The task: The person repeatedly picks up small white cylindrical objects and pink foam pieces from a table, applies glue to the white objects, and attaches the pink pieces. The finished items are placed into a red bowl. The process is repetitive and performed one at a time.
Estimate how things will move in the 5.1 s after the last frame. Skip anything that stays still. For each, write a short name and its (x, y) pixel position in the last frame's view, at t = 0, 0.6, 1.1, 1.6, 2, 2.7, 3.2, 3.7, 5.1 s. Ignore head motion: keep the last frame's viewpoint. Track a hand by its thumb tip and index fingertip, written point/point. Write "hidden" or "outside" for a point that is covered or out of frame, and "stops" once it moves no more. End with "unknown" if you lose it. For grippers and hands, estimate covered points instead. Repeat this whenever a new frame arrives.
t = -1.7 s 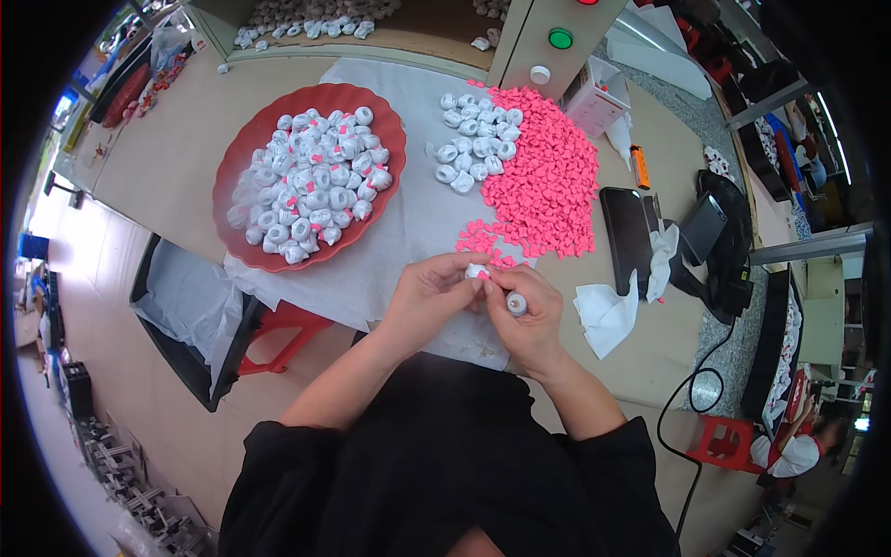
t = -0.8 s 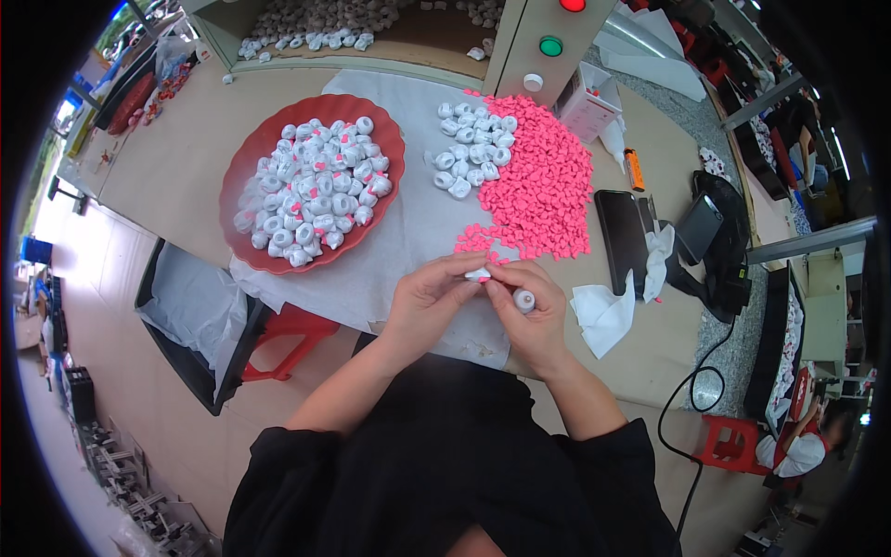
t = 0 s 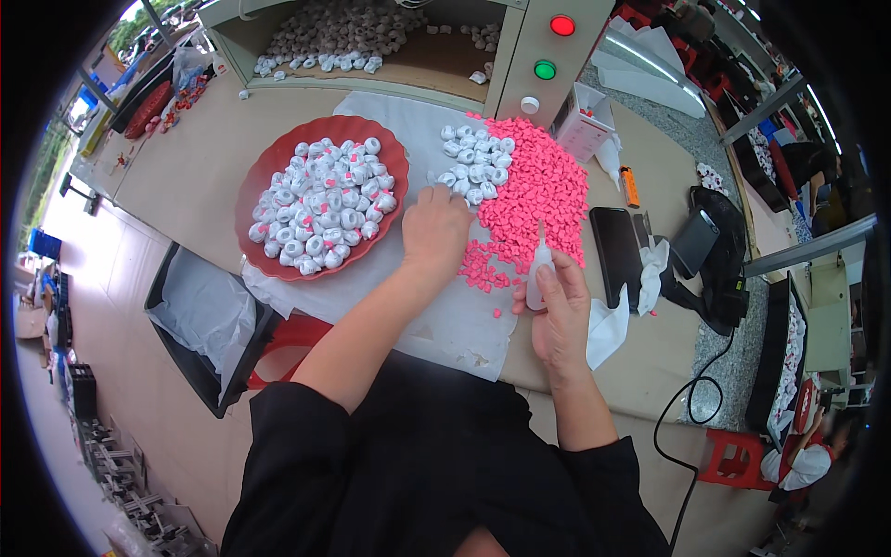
small glue bottle: (540, 276) (560, 270) (533, 296) (532, 298) (530, 298) (529, 300) (531, 298) (530, 300) (528, 314)
small white cylindrical piece: (461, 238) (463, 278) (464, 283) (464, 284) (464, 285) (463, 284) (462, 283) (462, 285) (450, 274)
left hand: (467, 219)/(457, 203) (469, 288)/(469, 264) (473, 296)/(467, 270) (472, 297)/(467, 271) (471, 296)/(466, 272) (472, 297)/(466, 273) (472, 297)/(465, 272) (470, 297)/(464, 273) (459, 287)/(451, 265)
right hand: (543, 273)/(539, 254) (564, 270)/(567, 256) (523, 301)/(535, 283) (517, 303)/(532, 283) (516, 303)/(531, 283) (505, 308)/(530, 287) (515, 303)/(534, 284) (514, 304)/(534, 284) (519, 320)/(518, 306)

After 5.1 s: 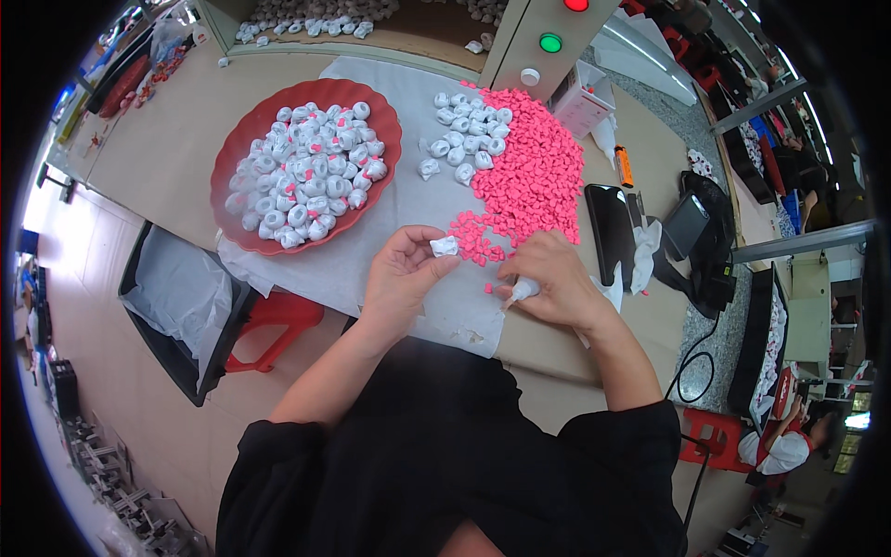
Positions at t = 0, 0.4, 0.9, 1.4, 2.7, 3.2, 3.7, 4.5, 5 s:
small glue bottle: (523, 290) (514, 293) (524, 264) (518, 264) (505, 283) (511, 287) (508, 283) (522, 264) (525, 245)
small white cylindrical piece: (444, 246) (447, 247) (462, 255) (468, 267) (464, 264) (466, 262) (465, 264) (471, 259) hidden
small white cylindrical piece: (430, 167) (430, 167) (430, 167) (430, 167) (430, 167) (430, 167) (430, 167) (430, 167) (439, 147)
small pink foam piece: (489, 288) (486, 287) (482, 263) (476, 269) (471, 266) (473, 266) (471, 266) (477, 251) hidden
left hand: (453, 260)/(444, 236) (454, 262)/(446, 238) (463, 268)/(468, 241) (466, 277)/(476, 254) (460, 271)/(473, 252) (465, 275)/(474, 250) (462, 267)/(473, 250) (460, 251)/(469, 246) (428, 187)/(438, 154)
right hand: (513, 296)/(513, 281) (501, 292)/(497, 285) (488, 268)/(488, 258) (482, 273)/(487, 257) (476, 276)/(480, 268) (482, 276)/(482, 260) (478, 276)/(480, 266) (491, 258)/(485, 253) (526, 239)/(526, 229)

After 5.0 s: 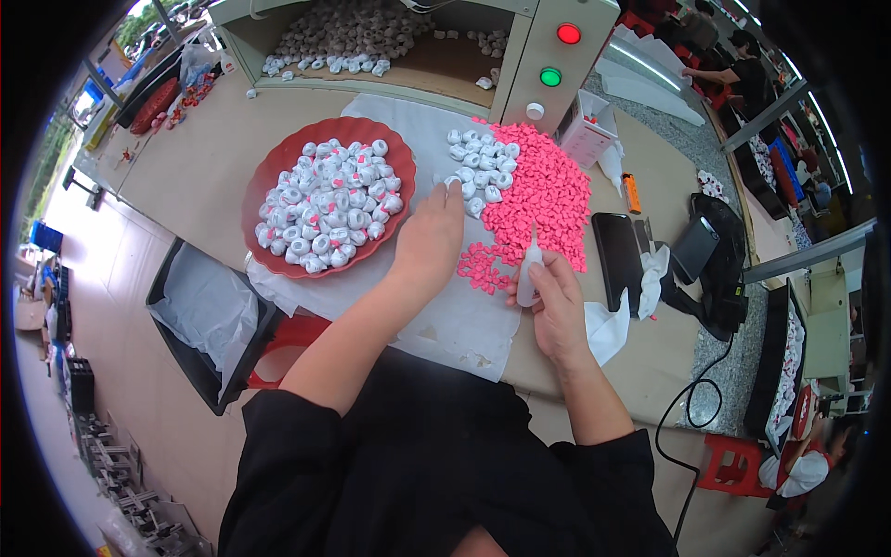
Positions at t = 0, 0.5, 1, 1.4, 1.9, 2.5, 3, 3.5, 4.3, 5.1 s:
small glue bottle: (530, 274) (572, 264) (547, 289) (539, 292) (537, 292) (535, 292) (534, 292) (537, 292) (562, 280) (539, 307)
small white cylindrical piece: (451, 182) (468, 267) stops
left hand: (442, 220)/(451, 189) (478, 277)/(474, 246) (476, 285)/(480, 259) (477, 285)/(478, 261) stops
right hand: (531, 268)/(532, 259) (566, 268)/(574, 249) (536, 292)/(548, 274) (525, 298)/(539, 280) (524, 298)/(538, 280) (518, 299)/(537, 281) (517, 300)/(538, 280) (521, 298)/(540, 281) (556, 281)/(567, 265) (530, 298)/(526, 287)

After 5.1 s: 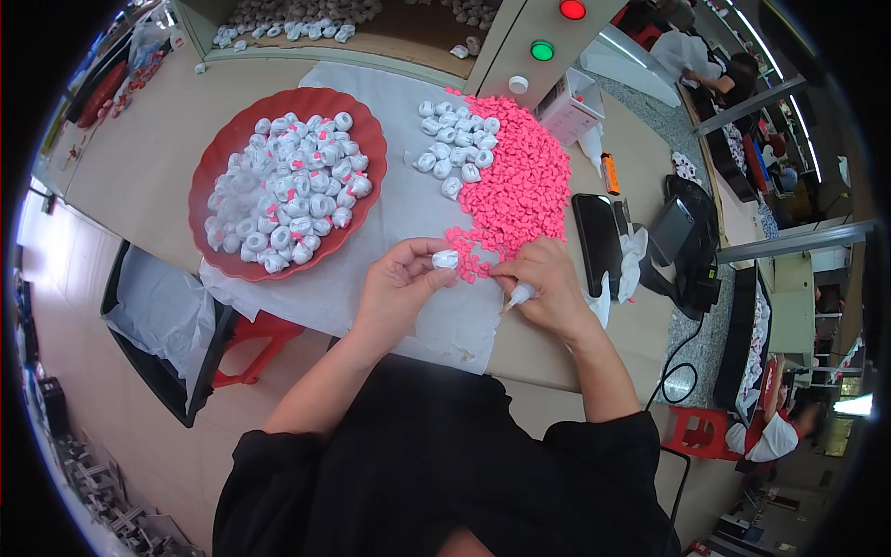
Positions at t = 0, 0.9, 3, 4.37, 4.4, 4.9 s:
small glue bottle: (519, 294) (518, 278) (496, 301) (536, 253) (535, 252) (556, 243)
small white cylindrical piece: (445, 259) (460, 271) (456, 269) hidden hidden hidden
small white cylindrical piece: (451, 187) (451, 187) (451, 187) (451, 187) (451, 187) (441, 210)
small pink foam piece: (489, 273) (470, 277) (462, 274) hidden hidden hidden
left hand: (450, 274)/(448, 247) (456, 281)/(465, 258) (456, 277)/(467, 255) (368, 189)/(372, 161) (401, 197)/(410, 169) (444, 227)/(445, 202)
right hand: (509, 284)/(505, 273) (477, 285)/(483, 278) (470, 286)/(475, 271) (541, 242)/(534, 232) (543, 240)/(534, 231) (557, 246)/(556, 223)

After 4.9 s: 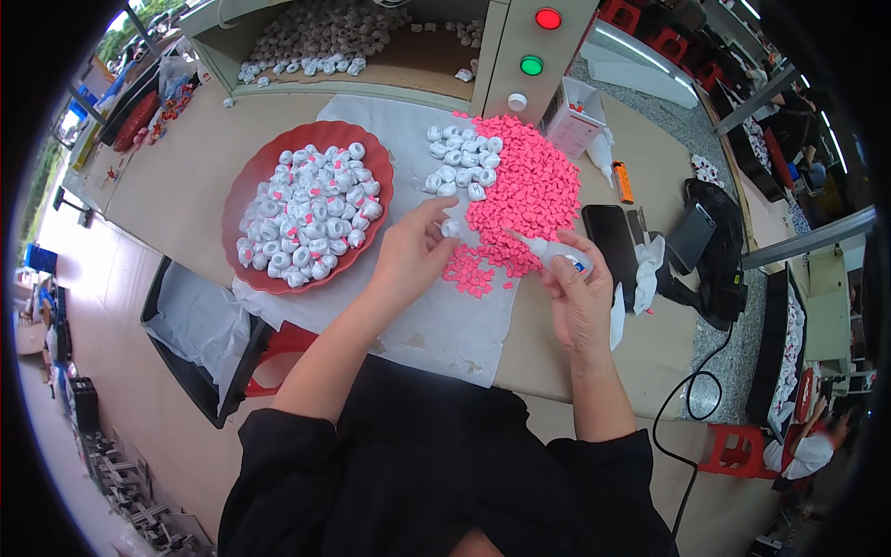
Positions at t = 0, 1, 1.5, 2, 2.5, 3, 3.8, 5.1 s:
small glue bottle: (560, 255) (526, 291) (523, 291) (521, 294) (524, 292) (522, 292) (553, 264) (522, 292)
small white cylindrical piece: (450, 228) (454, 278) (455, 278) (454, 277) (453, 276) (453, 275) (452, 274) (464, 287)
left hand: (454, 245)/(454, 221) (461, 291)/(458, 264) stops
right hand: (560, 258)/(561, 235) (512, 298)/(527, 280) (509, 299)/(524, 279) (503, 306)/(524, 281) (509, 301)/(527, 280) (507, 302)/(526, 281) (539, 274)/(554, 244) (482, 296)/(484, 286)

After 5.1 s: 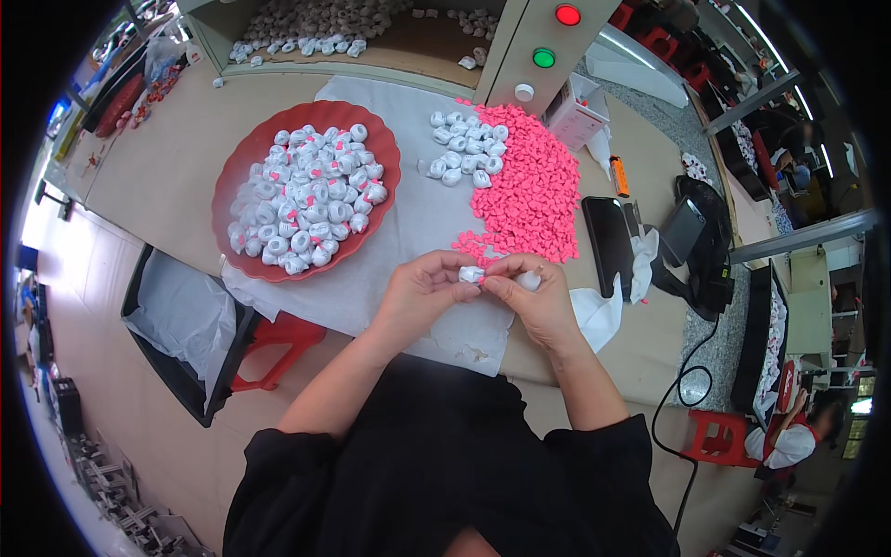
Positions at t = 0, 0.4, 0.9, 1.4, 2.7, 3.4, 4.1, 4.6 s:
small glue bottle: (529, 280) (527, 284) (517, 287) (507, 303) (520, 306) (524, 288) (536, 277) (533, 264)
small white cylindrical piece: (471, 274) (473, 279) (466, 277) (465, 274) (472, 276) (475, 280) (408, 231) hidden
small pink foam piece: (482, 281) (481, 281) (474, 280) (472, 277) (478, 282) (481, 272) (417, 233) hidden
left hand: (472, 288)/(476, 262) (471, 290)/(479, 267) (468, 286)/(475, 266) (464, 281)/(475, 263) (470, 290)/(477, 264) (465, 268)/(477, 267) (409, 243)/(405, 219) (451, 188)/(455, 158)
right hand: (489, 283)/(491, 273) (485, 284)/(490, 275) (479, 281)/(480, 273) (479, 289)/(482, 279) (489, 290)/(487, 272) (491, 278)/(483, 274) (504, 270)/(501, 252) (536, 262)/(531, 244)

